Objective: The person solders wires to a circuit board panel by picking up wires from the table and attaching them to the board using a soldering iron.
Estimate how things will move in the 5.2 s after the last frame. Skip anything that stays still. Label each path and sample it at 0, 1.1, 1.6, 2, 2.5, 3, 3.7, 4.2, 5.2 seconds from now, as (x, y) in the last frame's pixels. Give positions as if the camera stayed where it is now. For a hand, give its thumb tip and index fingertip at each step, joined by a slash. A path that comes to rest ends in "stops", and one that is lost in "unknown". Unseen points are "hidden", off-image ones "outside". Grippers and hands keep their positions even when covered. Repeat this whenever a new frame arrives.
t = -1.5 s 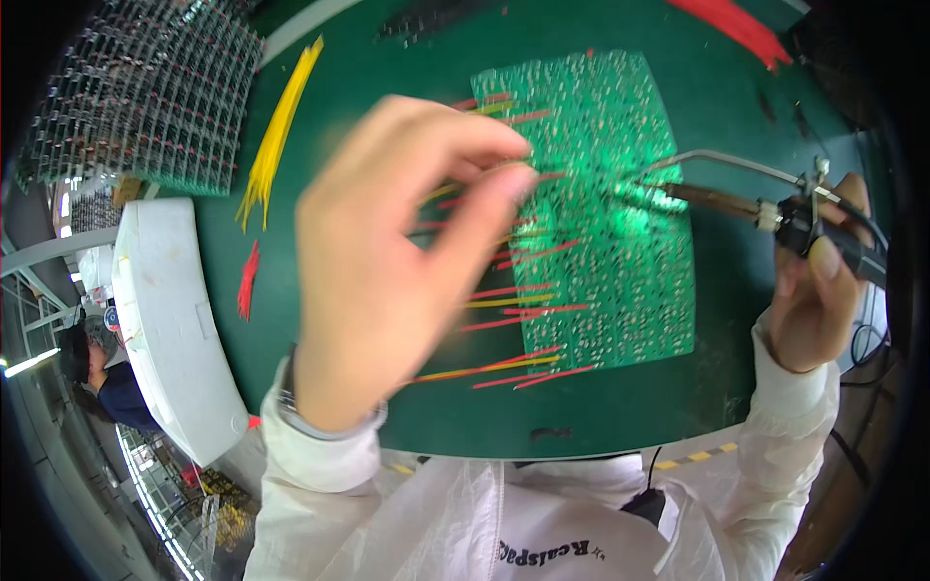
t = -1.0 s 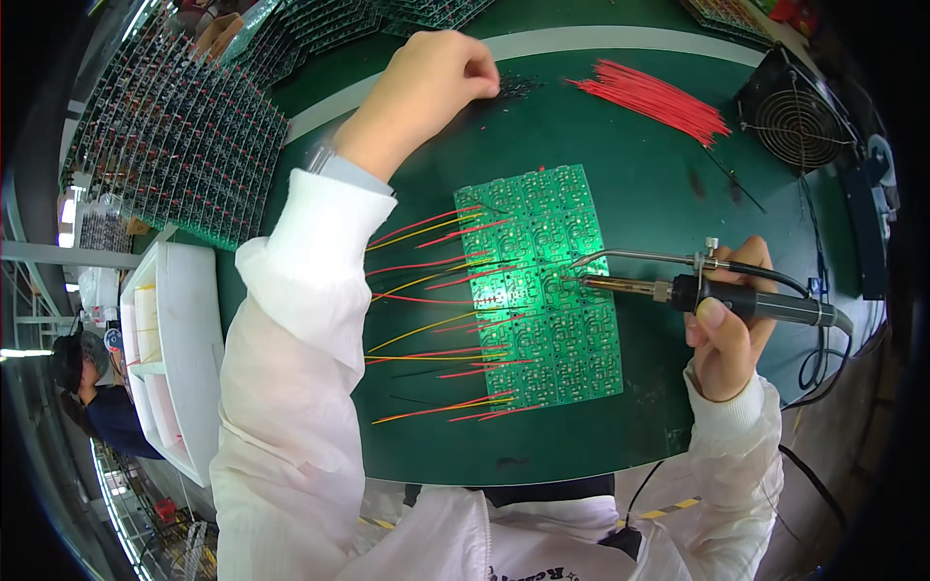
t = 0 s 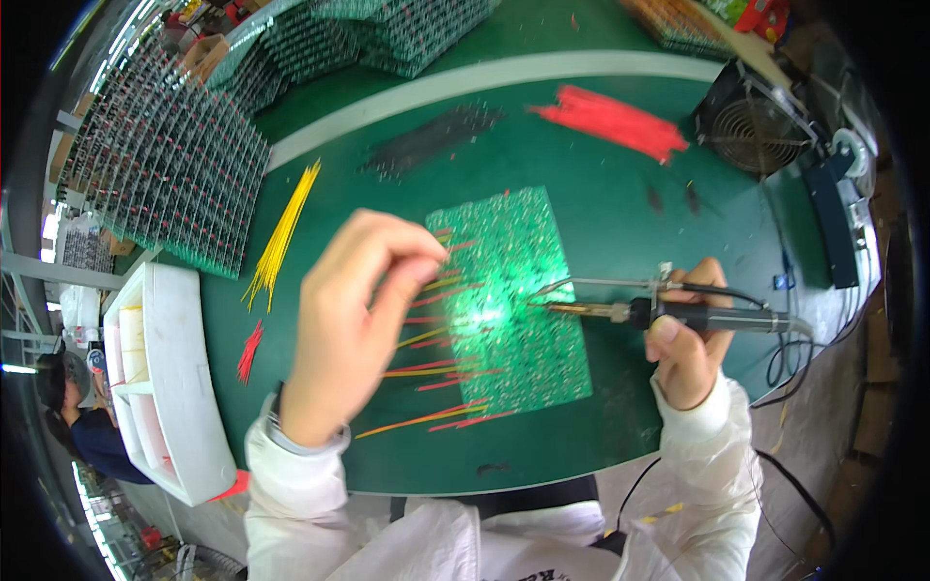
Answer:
soldering iron: (654, 314) (638, 368) (632, 368) (630, 368) (626, 367) (626, 368) (629, 369) (652, 362) (709, 317)
black wire: hidden (502, 366) (502, 365) (501, 363) (501, 362) (501, 362) (501, 363) (501, 365) (427, 354)
left hand: (423, 264)/(425, 256) (474, 375)/(484, 365) (468, 380)/(483, 367) (466, 376)/(482, 366) (467, 374)/(483, 365) (467, 376)/(482, 366) (472, 372)/(482, 366) (473, 371)/(484, 365) (473, 265)/(466, 223)
right hand: (657, 322)/(676, 305) (638, 384)/(673, 349) (634, 385)/(673, 349) (632, 388)/(668, 347) (628, 385)/(665, 346) (627, 386)/(665, 348) (623, 392)/(671, 350) (653, 385)/(678, 337) (727, 331)/(728, 317)

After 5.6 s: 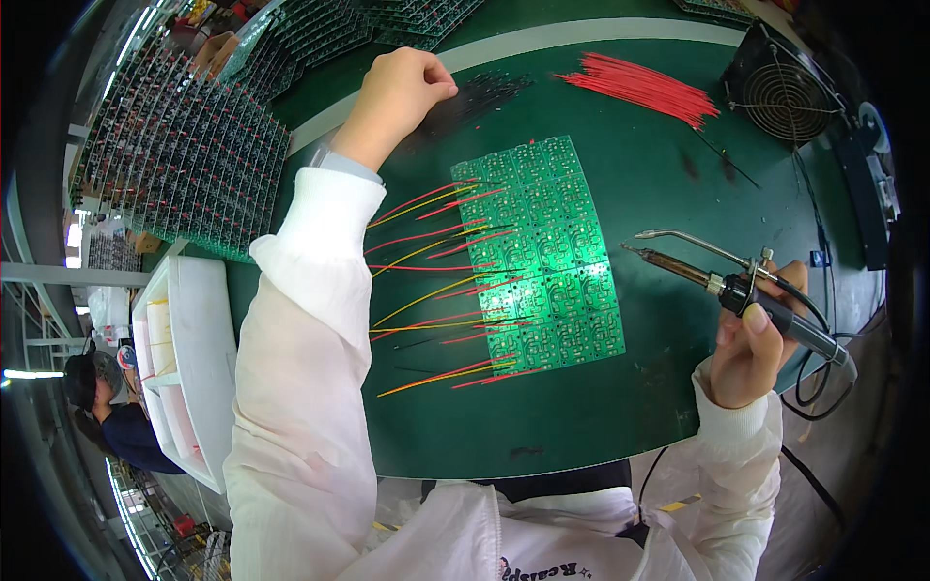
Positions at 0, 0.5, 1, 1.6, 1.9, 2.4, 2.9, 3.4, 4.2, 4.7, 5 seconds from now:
soldering iron: (738, 293) (739, 297) (707, 353) (681, 372) (679, 372) (669, 370) (668, 371) (665, 370) (663, 371) (662, 371) (682, 365)
black wire: hidden hidden (491, 358) (549, 365) (546, 365) stops
left hand: (450, 89)/(442, 84) (441, 78)/(432, 76) (492, 362)/(498, 351) (510, 367)/(523, 360) stops
right hand: (760, 307)/(765, 295) (760, 310)/(763, 295) (722, 370)/(742, 338) (686, 392)/(720, 349) (682, 394)/(716, 350) (667, 394)/(709, 350) (664, 393)/(706, 351) (660, 393)/(704, 350) (657, 401)/(704, 351) (658, 392)/(705, 349) (679, 386)/(718, 339)

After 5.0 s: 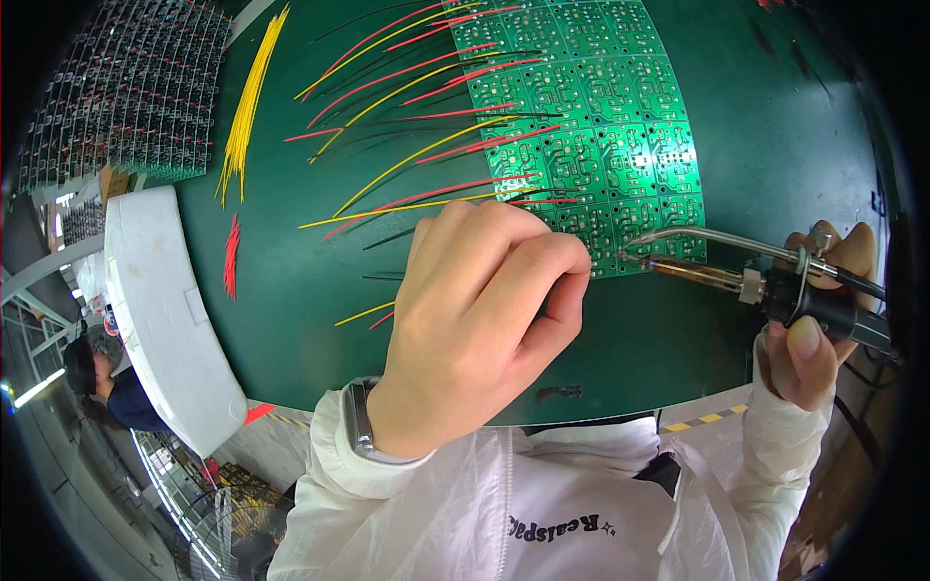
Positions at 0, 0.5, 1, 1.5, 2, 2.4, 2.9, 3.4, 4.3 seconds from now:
soldering iron: (786, 296) (831, 261) (820, 79) (750, 1) (746, 9) (743, 15) (739, 62) (710, 77) (696, 73)
yellow wire: hidden hidden hidden hidden (263, 54) outside (311, 148) (310, 128) (305, 125)
right hand: (795, 330)/(819, 269) (848, 295)/(840, 234) unknown

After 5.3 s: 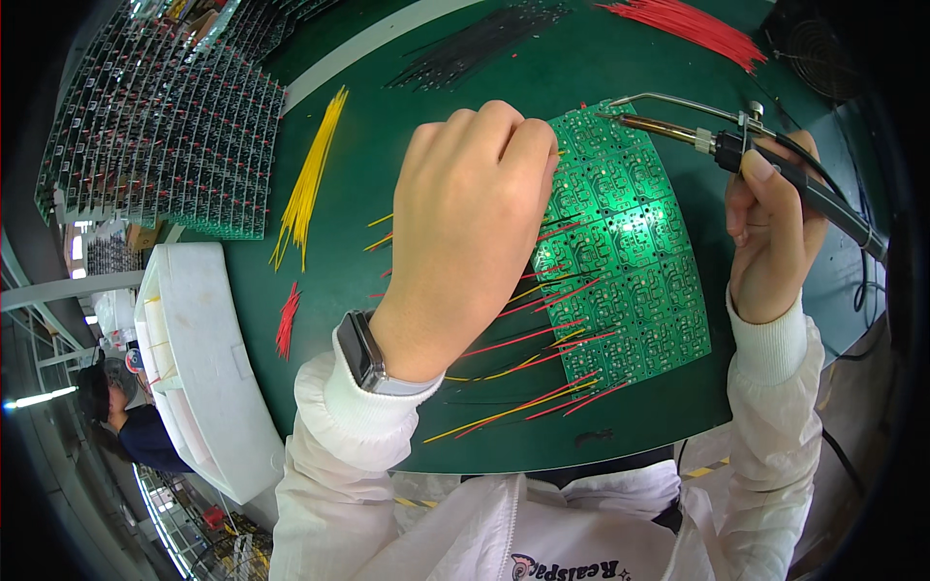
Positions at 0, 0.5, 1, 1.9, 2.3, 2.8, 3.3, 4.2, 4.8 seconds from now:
soldering iron: (738, 153) (742, 146) (738, 147) (752, 225) (730, 240) (720, 237) (717, 238) (745, 227) (753, 223)
yellow wire: (384, 219) (417, 202) stops
yellow wire: hidden hidden (313, 98) (578, 203) (584, 203) (588, 204) (590, 204) (397, 309) (382, 267)
left hand: (538, 163)/(541, 150) (325, 128)/(318, 123) (315, 118)/(311, 104) (552, 212)/(551, 199) (560, 219)/(564, 207) (561, 218)/(565, 205) (559, 216)/(563, 203) (556, 216)/(561, 204) (551, 199)/(553, 179)
right hand: (751, 155)/(752, 160) (753, 144)/(758, 158) (753, 145)/(757, 159) (761, 229)/(777, 229) (736, 253)/(755, 243) (723, 248)/(746, 240) (720, 253)/(748, 239) (755, 237)/(769, 227) (768, 227)/(779, 227)

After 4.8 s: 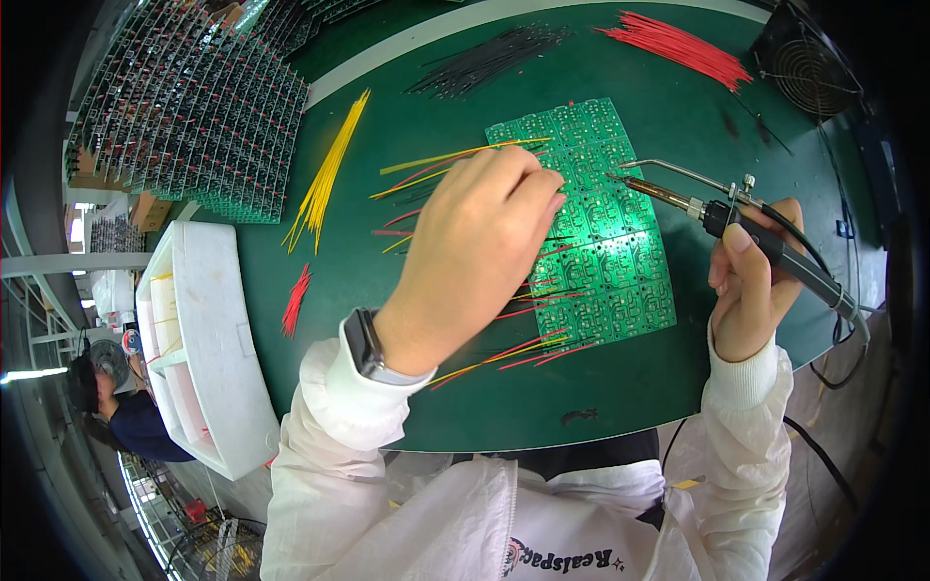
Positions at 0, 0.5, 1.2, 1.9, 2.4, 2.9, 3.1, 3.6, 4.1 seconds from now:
soldering iron: (724, 219) (730, 219) (730, 240) (707, 271) (698, 269) stops
yellow wire: (398, 244) (547, 186) stops
yellow wire: hidden hidden (515, 159) (576, 229) (575, 228) (575, 228) (574, 228) (573, 229) hidden
left hand: (546, 195)/(549, 178) (338, 130)/(335, 127) (474, 178)/(481, 165) (548, 237)/(552, 230) stops
right hand: (736, 220)/(749, 224) (738, 218)/(753, 225) (741, 238)/(756, 244) (704, 282)/(729, 274) (701, 282)/(726, 274) (696, 279)/(725, 276) stops

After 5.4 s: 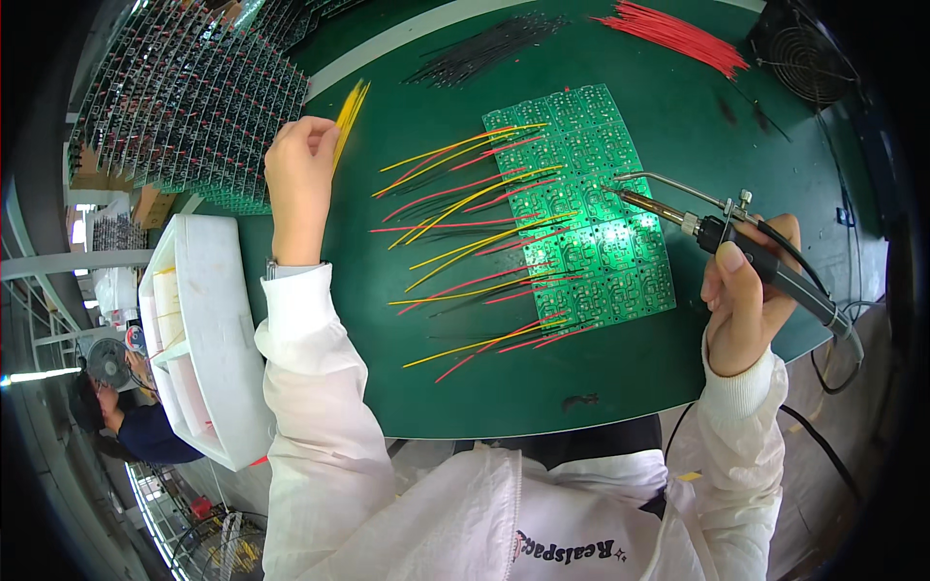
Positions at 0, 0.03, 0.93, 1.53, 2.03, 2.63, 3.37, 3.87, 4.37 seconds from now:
soldering iron: (718, 235) (718, 233) (718, 235) (722, 233) (721, 229) (716, 258) (705, 265) stops
green circuit board panel: (584, 208) (584, 208) (584, 208) (584, 208) (585, 196) (585, 182) stops
yellow wire: hidden hidden (392, 149) (381, 118) (479, 325) (585, 229) hidden hidden (588, 228)
left hand: (337, 129)/(330, 123) (337, 127)/(331, 124) (374, 163)/(368, 157) (376, 140)/(373, 123) (587, 357)/(603, 341) (557, 243)/(567, 228) unknown
right hand: (726, 237)/(744, 238) (727, 235)/(745, 237) (725, 237)/(743, 237) (730, 238)/(747, 238) (731, 239)/(749, 236) (722, 265)/(742, 258) (708, 271)/(732, 274) stops

